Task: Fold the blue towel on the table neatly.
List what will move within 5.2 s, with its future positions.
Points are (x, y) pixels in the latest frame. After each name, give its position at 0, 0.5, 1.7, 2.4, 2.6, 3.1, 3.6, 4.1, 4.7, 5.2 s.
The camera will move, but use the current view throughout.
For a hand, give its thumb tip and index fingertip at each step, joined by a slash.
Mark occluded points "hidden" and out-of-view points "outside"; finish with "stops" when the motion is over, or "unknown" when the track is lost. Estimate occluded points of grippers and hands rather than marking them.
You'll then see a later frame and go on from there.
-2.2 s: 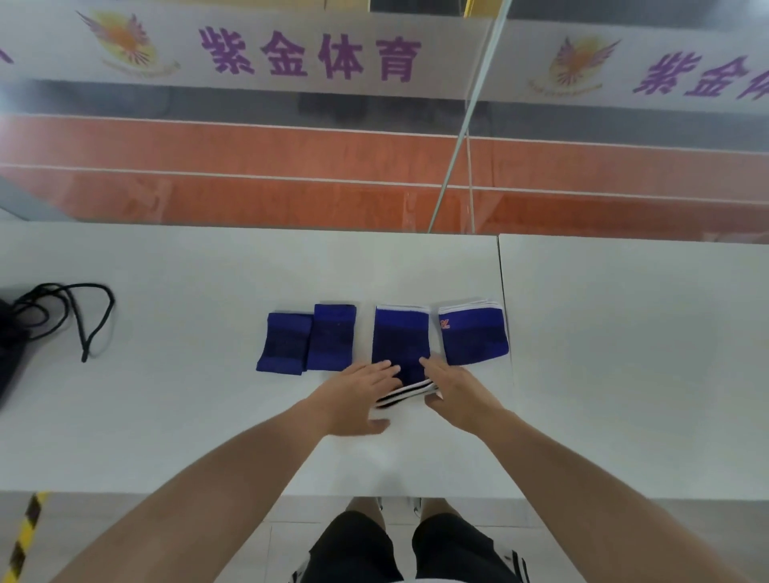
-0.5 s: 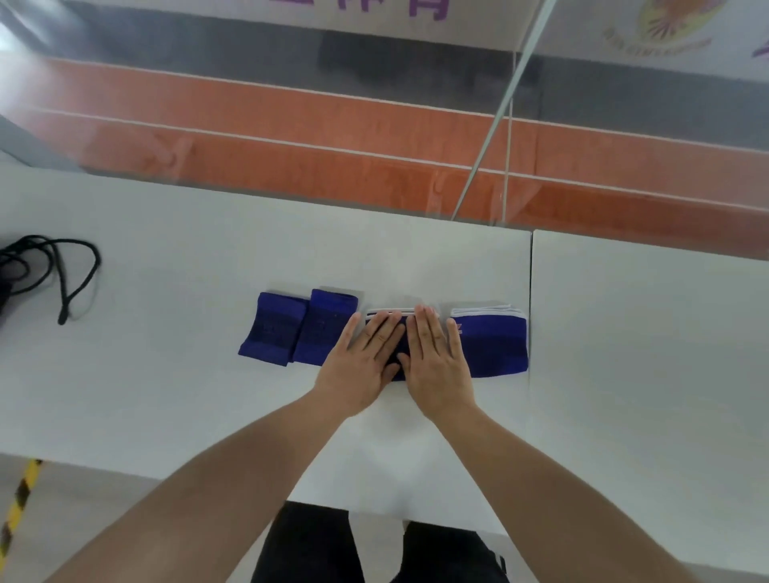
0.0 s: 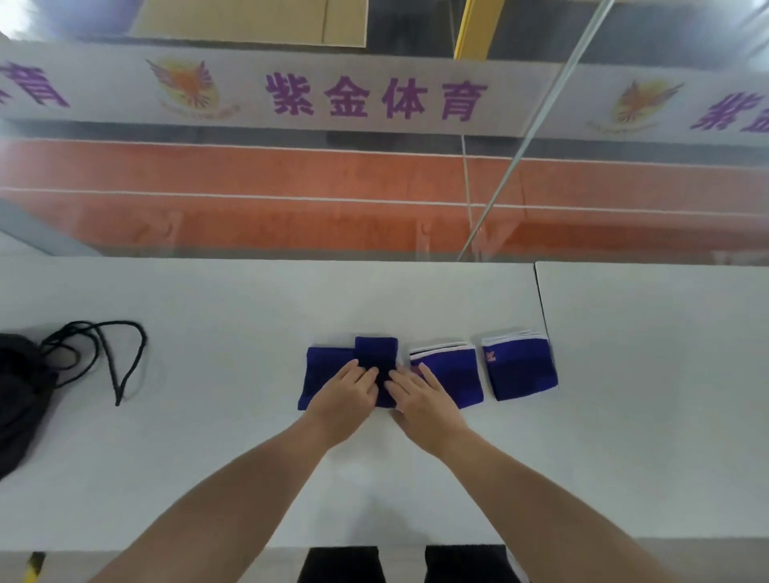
blue towel with white trim: (448, 373) (448, 373) (448, 373) (448, 373) (448, 373) (448, 373) (448, 373) (448, 373) (460, 397) (503, 407)
small plain blue cloth: (377, 369) (379, 392) (386, 390) stops
small plain blue cloth: (326, 374) (326, 374) (329, 377) (328, 387) (326, 383) (318, 386) (320, 384) (310, 384) stops
left hand: (353, 409)/(363, 394) (373, 399)/(373, 385) (313, 420)/(317, 402) (310, 395)/(319, 386) (317, 397)/(317, 374) (314, 392)/(317, 369) (318, 385)/(314, 362) (357, 360)/(366, 354) (457, 393)/(438, 358) (488, 399)/(487, 389)
right hand: (395, 416)/(392, 388) (388, 396)/(394, 390) (344, 414)/(349, 401) (342, 398)/(340, 392) (345, 390)/(342, 384) (321, 381)/(327, 369) (322, 381)/(335, 360) (455, 372)/(456, 382) (560, 413)/(575, 426) (522, 405)/(514, 372)

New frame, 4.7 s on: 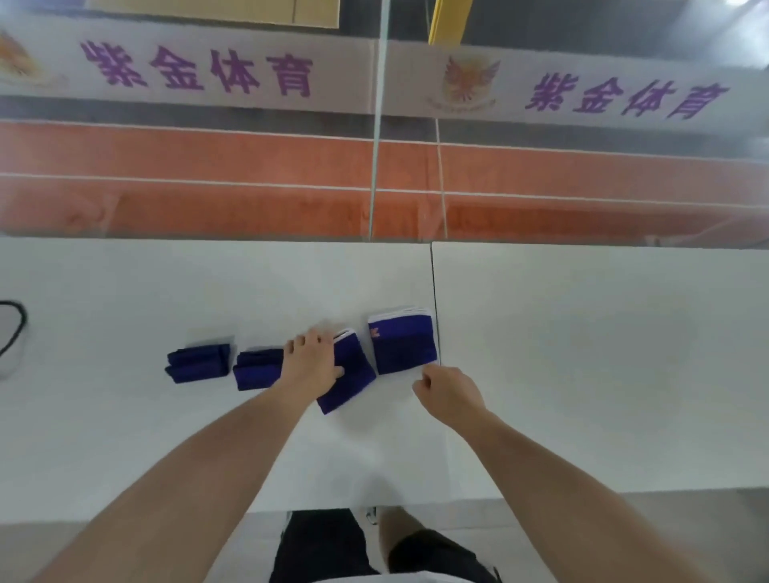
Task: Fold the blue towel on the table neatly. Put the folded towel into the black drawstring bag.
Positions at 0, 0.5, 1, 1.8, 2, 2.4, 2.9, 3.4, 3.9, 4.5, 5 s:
blue towel with white trim: (342, 371) (367, 378) (405, 335) (417, 363) (411, 379) (292, 397) outside outside outside outside outside
blue towel with white trim: (402, 341) (402, 341) (410, 352) (425, 371) (419, 382) (300, 398) outside outside outside outside outside
left hand: (341, 368)/(327, 335) (357, 371)/(358, 362) (385, 336)/(381, 331) (408, 366)/(381, 317) (393, 383)/(382, 365) (271, 405)/(264, 387) outside outside outside outside outside
right hand: (425, 383)/(434, 395) (383, 376)/(388, 347) (424, 331)/(425, 333) (415, 359)/(425, 340) (412, 378)/(409, 344) (296, 398)/(293, 369) outside outside outside outside outside

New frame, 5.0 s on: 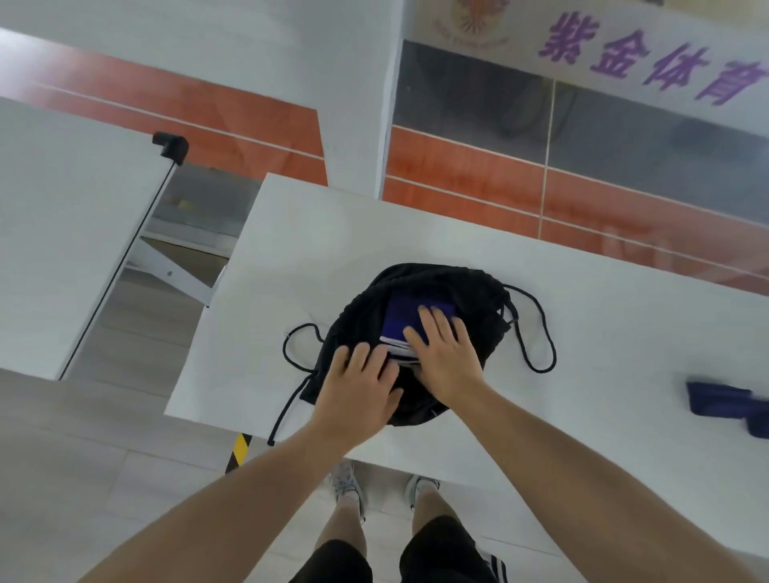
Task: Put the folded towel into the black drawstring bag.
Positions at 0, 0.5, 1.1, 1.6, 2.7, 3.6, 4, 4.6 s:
blue towel with white trim: (415, 322) (414, 318) (421, 295) (426, 293) (424, 300) stops
blue towel with white trim: (416, 333) (414, 331) (423, 306) (428, 305) (437, 322) stops
small plain blue cloth: (761, 422) (761, 422) (761, 422) (761, 422) outside outside (768, 395) (666, 365)
small plain blue cloth: (720, 400) (720, 400) (720, 400) (720, 400) (720, 400) (746, 404) (742, 388) (646, 364)
black drawstring bag: (408, 344) (409, 344) (412, 335) (417, 335) (412, 328) stops
left hand: (401, 391)/(387, 365) (393, 364)/(378, 282) (389, 363)/(383, 292) (393, 359)/(381, 311) (736, 398)/(719, 377) (716, 397)/(696, 394) (685, 383)/(674, 372) (566, 350)/(569, 341)
right hand: (420, 371)/(414, 330) (411, 355)/(398, 312) (422, 325)/(414, 285) (426, 320)/(424, 285) outside (768, 421)/(768, 423) (713, 389)/(698, 380) (574, 356)/(576, 339)

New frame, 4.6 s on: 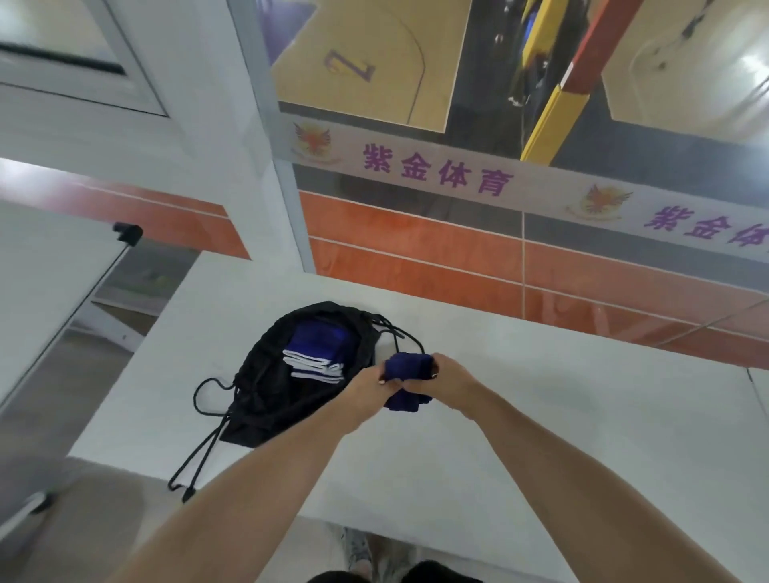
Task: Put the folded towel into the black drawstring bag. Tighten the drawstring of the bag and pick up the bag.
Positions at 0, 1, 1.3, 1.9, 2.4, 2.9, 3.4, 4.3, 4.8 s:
small plain blue cloth: (413, 381) (223, 361) (233, 366) (190, 352) (190, 352) (190, 352) (190, 352) hidden hidden
small plain blue cloth: (404, 381) (230, 364) (241, 364) (199, 352) (199, 352) (199, 352) (199, 352) hidden hidden
black drawstring bag: (300, 374) (316, 376) (311, 384) (306, 383) (290, 389) (291, 383) (294, 375) (292, 348) (318, 350)
left hand: (400, 384)/(409, 378) (253, 462)/(265, 442) (245, 450)/(264, 445) (226, 446)/(250, 441) (222, 392)/(210, 383) (226, 376)/(214, 376) (227, 355)/(228, 364) (183, 291)/(138, 316) (138, 285)/(128, 315)
right hand: (406, 389)/(409, 375) (284, 378)/(299, 374) (292, 396)/(308, 397) (336, 336)/(344, 337) (350, 345)/(350, 358) (357, 325)/(359, 341) (341, 323)/(347, 340) (375, 277)/(406, 299) (476, 301)/(486, 321)

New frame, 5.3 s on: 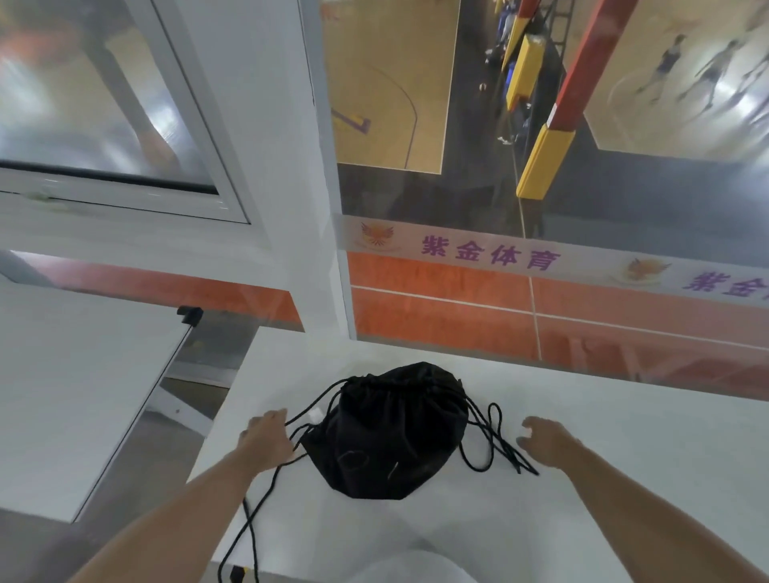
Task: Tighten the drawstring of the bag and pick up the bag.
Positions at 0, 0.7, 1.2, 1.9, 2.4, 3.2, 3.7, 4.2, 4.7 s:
black drawstring bag: (390, 432) (388, 430) (387, 434) (383, 432) (399, 435) (563, 455) outside hidden hidden
left hand: (278, 440)/(281, 413) (349, 389)/(353, 388) (352, 373)/(331, 396) (322, 390)/(319, 401) (412, 415)/(406, 407) (565, 414)/(571, 402) unknown
right hand: (518, 434)/(524, 428) (436, 385)/(443, 396) (447, 387)/(461, 405) (494, 398)/(514, 421) (443, 425)/(440, 372) (632, 456)/(625, 449) unknown

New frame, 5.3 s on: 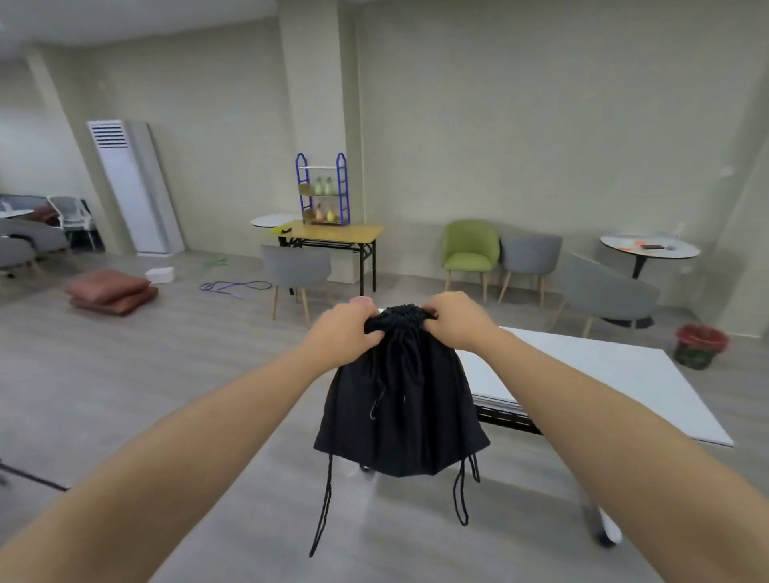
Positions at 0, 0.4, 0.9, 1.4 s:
black drawstring bag: (402, 397) (426, 299) (430, 262) (430, 302)
left hand: (383, 333)/(375, 330) (415, 255)/(415, 252) (426, 238)/(425, 236) (425, 286)/(423, 285)
right hand: (426, 323)/(438, 330) (446, 251)/(446, 255) (450, 235)/(452, 236) (446, 287)/(446, 290)

